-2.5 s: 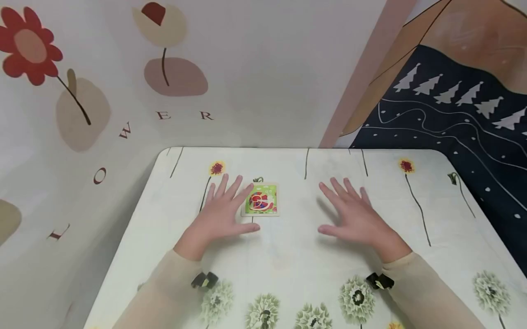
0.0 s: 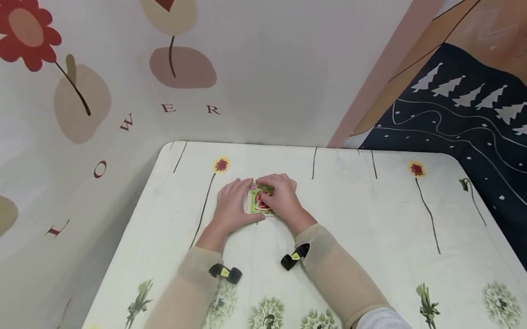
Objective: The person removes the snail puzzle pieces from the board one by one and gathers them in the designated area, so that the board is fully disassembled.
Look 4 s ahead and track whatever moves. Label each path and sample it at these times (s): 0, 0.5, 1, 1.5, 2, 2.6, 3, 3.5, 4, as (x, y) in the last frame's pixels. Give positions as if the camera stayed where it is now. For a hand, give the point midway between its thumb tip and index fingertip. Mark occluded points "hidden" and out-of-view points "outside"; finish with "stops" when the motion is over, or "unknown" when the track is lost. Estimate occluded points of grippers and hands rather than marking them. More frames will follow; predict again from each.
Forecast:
green puzzle piece with pink flower: (264, 188) (284, 190) (302, 191) stops
right hand: (250, 188) (279, 189) (296, 191) (298, 187) (286, 187) (262, 188) stops

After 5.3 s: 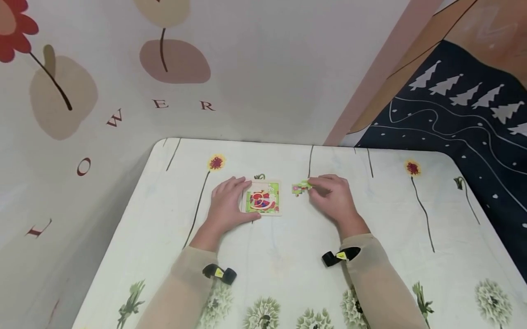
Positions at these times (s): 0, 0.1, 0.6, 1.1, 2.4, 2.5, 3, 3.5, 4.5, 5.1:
right hand: (303, 186) (306, 187) (308, 190) (308, 190) (270, 188) (270, 187) (268, 188) (266, 189) (262, 188) (259, 193)

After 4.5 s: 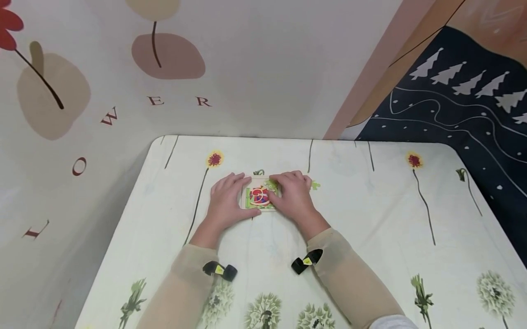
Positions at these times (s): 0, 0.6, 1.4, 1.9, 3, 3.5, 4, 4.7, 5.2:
green corner puzzle piece: (273, 185) (269, 189) (266, 191) (263, 195) (282, 187) (319, 180) (327, 186) stops
right hand: (261, 184) (258, 189) (255, 192) (251, 195) (274, 187) (315, 181) (325, 185) (324, 185) (305, 183)

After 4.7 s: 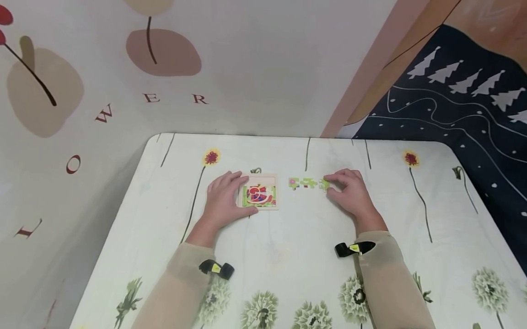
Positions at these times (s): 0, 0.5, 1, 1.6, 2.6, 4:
right hand: (321, 183) (303, 181) (254, 192) (244, 190) stops

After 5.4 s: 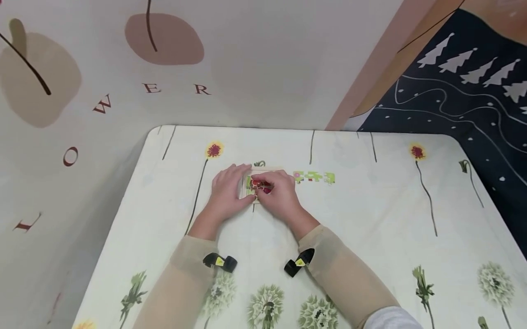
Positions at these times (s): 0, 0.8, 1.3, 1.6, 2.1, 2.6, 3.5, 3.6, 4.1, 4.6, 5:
green and red puzzle piece: (257, 183) (279, 185) (301, 191) stops
right hand: (247, 183) (269, 189) (291, 195) (291, 194) (292, 192) (293, 189) (253, 184) stops

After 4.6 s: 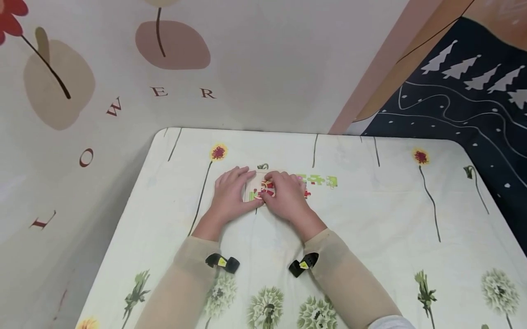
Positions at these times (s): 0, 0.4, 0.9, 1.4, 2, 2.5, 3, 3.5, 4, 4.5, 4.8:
red snail shell puzzle piece: (268, 186) (268, 186) (268, 185) (279, 183) (305, 187) (315, 194) stops
right hand: (256, 185) (256, 185) (255, 185) (269, 183) (294, 188) (306, 194) (311, 194) (309, 193) (294, 192) (272, 193) (267, 190)

